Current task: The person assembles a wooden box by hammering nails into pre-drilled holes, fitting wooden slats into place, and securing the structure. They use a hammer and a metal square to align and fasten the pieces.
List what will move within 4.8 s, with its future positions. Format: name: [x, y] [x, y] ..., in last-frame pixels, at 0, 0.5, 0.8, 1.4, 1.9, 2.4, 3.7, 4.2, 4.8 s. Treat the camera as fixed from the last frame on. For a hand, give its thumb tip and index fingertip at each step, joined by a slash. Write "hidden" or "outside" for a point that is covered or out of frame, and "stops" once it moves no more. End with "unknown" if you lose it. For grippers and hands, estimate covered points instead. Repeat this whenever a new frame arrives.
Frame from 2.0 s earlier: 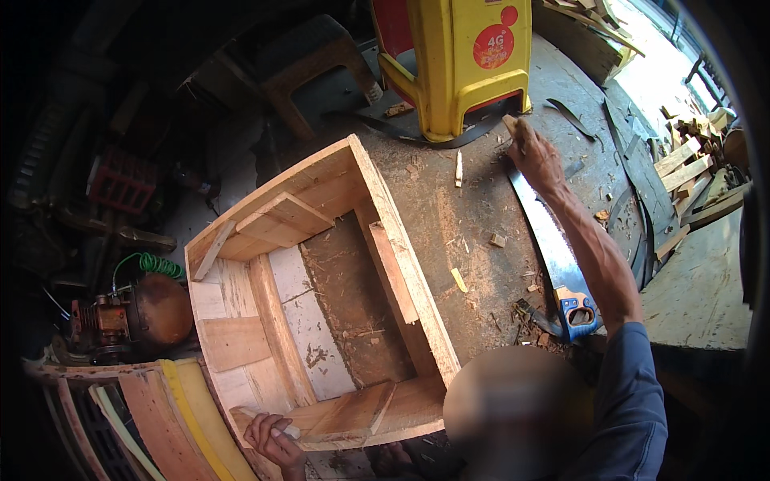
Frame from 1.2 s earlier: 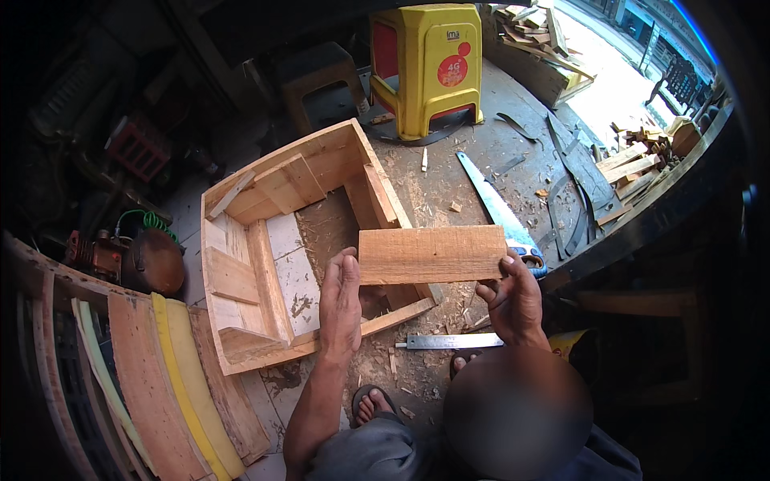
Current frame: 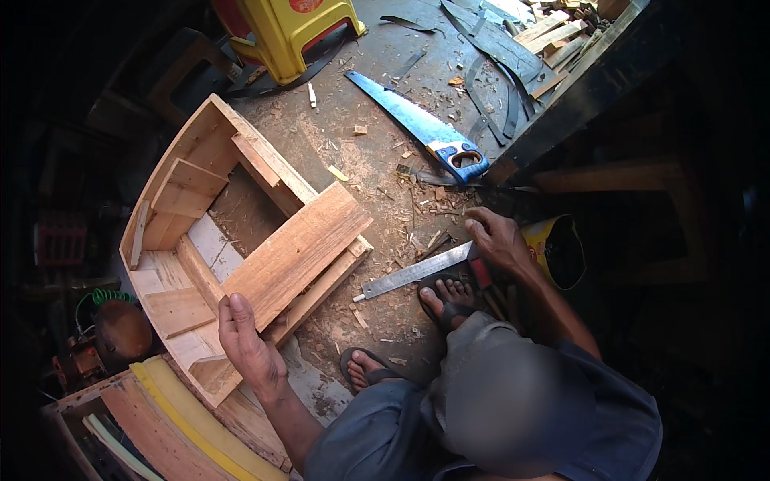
short wooden plank: [297, 256] [286, 245] [264, 266] [275, 325] [259, 326] [255, 351] [218, 369] [219, 362] [254, 283]
pincers with yellow handles: [496, 301] [496, 301] [496, 301] [496, 279] [496, 260] [318, 347] [321, 323] [331, 312] [338, 320]
left hand: [231, 295]/[247, 291] [222, 286]/[219, 265] [190, 305]/[198, 282] [196, 347]/[207, 314] [193, 340]/[204, 297] [209, 337]/[209, 304] [233, 393]/[188, 320] [257, 418]/[201, 302] [260, 325]/[289, 272]
right hand: [465, 225]/[466, 216] [499, 317]/[507, 294] [498, 314]/[506, 290] [429, 291]/[445, 277] [447, 290]/[449, 265] [393, 310]/[312, 297] [358, 336]/[338, 298] [345, 334]/[364, 309] [350, 343]/[379, 348]

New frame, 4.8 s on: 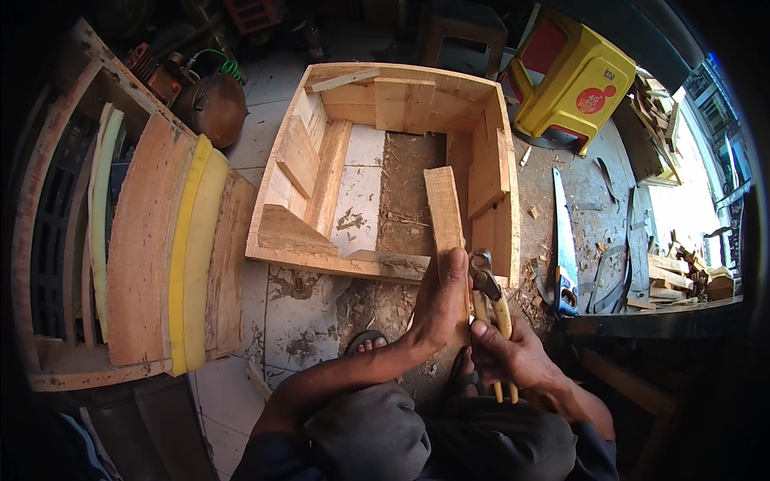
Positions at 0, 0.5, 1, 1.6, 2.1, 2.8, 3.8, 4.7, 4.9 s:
short wooden plank: [448, 228] [389, 227] [512, 243] [506, 257] [492, 216] [492, 229] [489, 225] [468, 276] [482, 264]
metal try square with red handle: [487, 332] [487, 332] [487, 332] [487, 332] [487, 332] [487, 332] [563, 353] [533, 265] [529, 271]
pincers with yellow handles: [493, 313] [544, 296] [541, 334] [540, 296] stops
left hand: [438, 258]/[460, 249] [385, 249]/[414, 208] [506, 285]/[479, 214] [487, 283]/[466, 231] [458, 202]/[477, 233] [475, 175]/[464, 192] [484, 161]/[472, 166] [458, 219]/[448, 217] [454, 207]/[447, 208]
right hand: [473, 334]/[474, 355] [528, 315]/[536, 303] [522, 342]/[532, 332] [497, 377]/[517, 361] [496, 372]/[516, 356] [498, 362]/[515, 349] [563, 376]/[559, 374] [529, 331]/[522, 320] [516, 337]/[515, 323]

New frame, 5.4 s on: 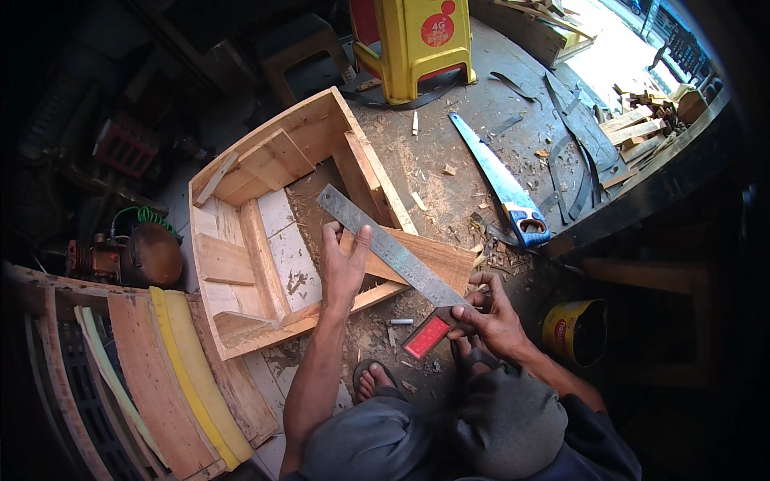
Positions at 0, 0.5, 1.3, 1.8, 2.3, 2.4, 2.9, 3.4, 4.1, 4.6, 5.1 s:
metal try square with red handle: [407, 263] [407, 252] [400, 249] [386, 258] [383, 256] [388, 251] [397, 248] [398, 245] [399, 242] [405, 243] [399, 237]
dark pencil: hidden hidden hidden hidden hidden hidden [520, 283] [486, 288] [490, 286] [502, 269] [454, 288]
left hand: [366, 224]/[350, 226] [377, 212]/[356, 214] [382, 227]/[347, 228] [384, 229]/[352, 228] [383, 227]/[353, 223] [385, 227]/[356, 225] [397, 227]/[363, 226] [396, 232]/[357, 222] [394, 226]/[369, 217] [399, 222]/[365, 215] [400, 223]/[370, 210]
right hand: [457, 309]/[467, 283] [455, 306]/[471, 278] [447, 300]/[472, 265] [498, 317]/[501, 304] [533, 309]/[542, 293] [535, 297]/[542, 283] [493, 291]/[509, 274] [449, 299]/[475, 275] [455, 301]/[476, 273] [477, 271]/[484, 256] [455, 320]/[440, 295]

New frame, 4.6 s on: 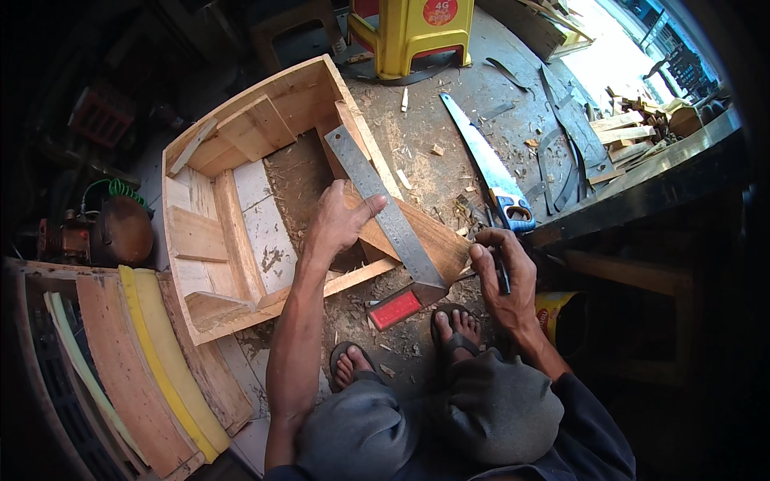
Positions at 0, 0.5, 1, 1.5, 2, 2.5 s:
dark pencil: [498, 255] [446, 271] [441, 272] [438, 272] [441, 274] [439, 226]
left hand: [389, 198]/[351, 189] [390, 199]/[356, 184] [392, 199]/[354, 170] [382, 187]/[359, 168] [386, 189]/[360, 172] [385, 190]/[360, 175]
right hand: [472, 255]/[480, 240] [445, 305]/[432, 278] [447, 304]/[435, 287] [443, 306]/[428, 284] [439, 297]/[432, 268] [426, 220]/[417, 204]

